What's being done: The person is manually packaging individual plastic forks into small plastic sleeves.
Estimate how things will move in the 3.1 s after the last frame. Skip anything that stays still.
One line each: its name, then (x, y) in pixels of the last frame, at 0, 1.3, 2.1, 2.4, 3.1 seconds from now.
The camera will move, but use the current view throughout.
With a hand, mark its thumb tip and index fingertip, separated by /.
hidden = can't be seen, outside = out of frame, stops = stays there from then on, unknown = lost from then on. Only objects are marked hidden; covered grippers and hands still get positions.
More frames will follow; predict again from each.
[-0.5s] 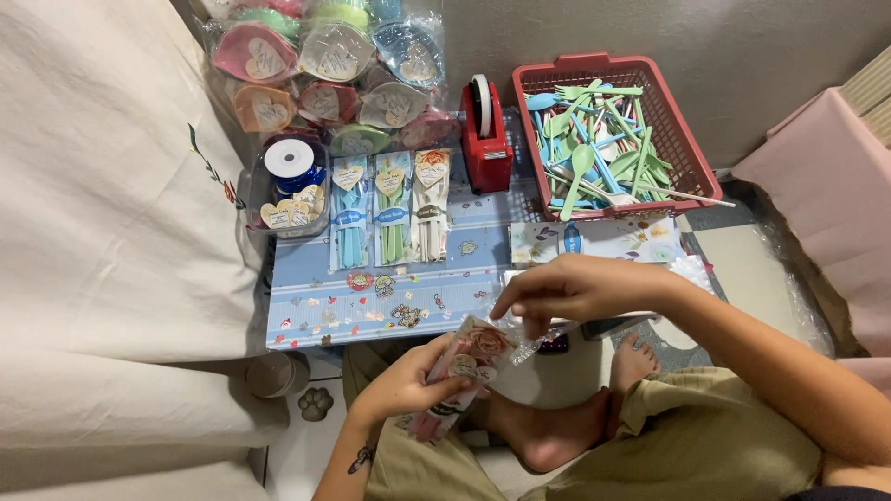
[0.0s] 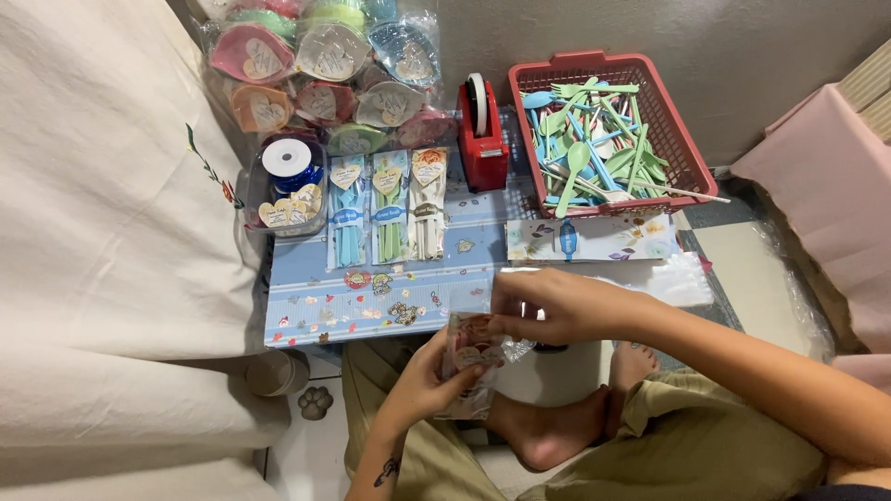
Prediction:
clear sleeve of pink cutlery with card backing: (471, 365) (498, 238) (467, 264) (466, 261) (472, 253)
left hand: (480, 367)/(482, 331) (483, 252)/(478, 256) (447, 314)/(452, 325) (445, 308)/(445, 319) (446, 300)/(462, 299)
right hand: (496, 329)/(504, 321) (545, 235)/(519, 240) (489, 318)/(495, 322) (484, 316)/(491, 313) (502, 251)/(483, 243)

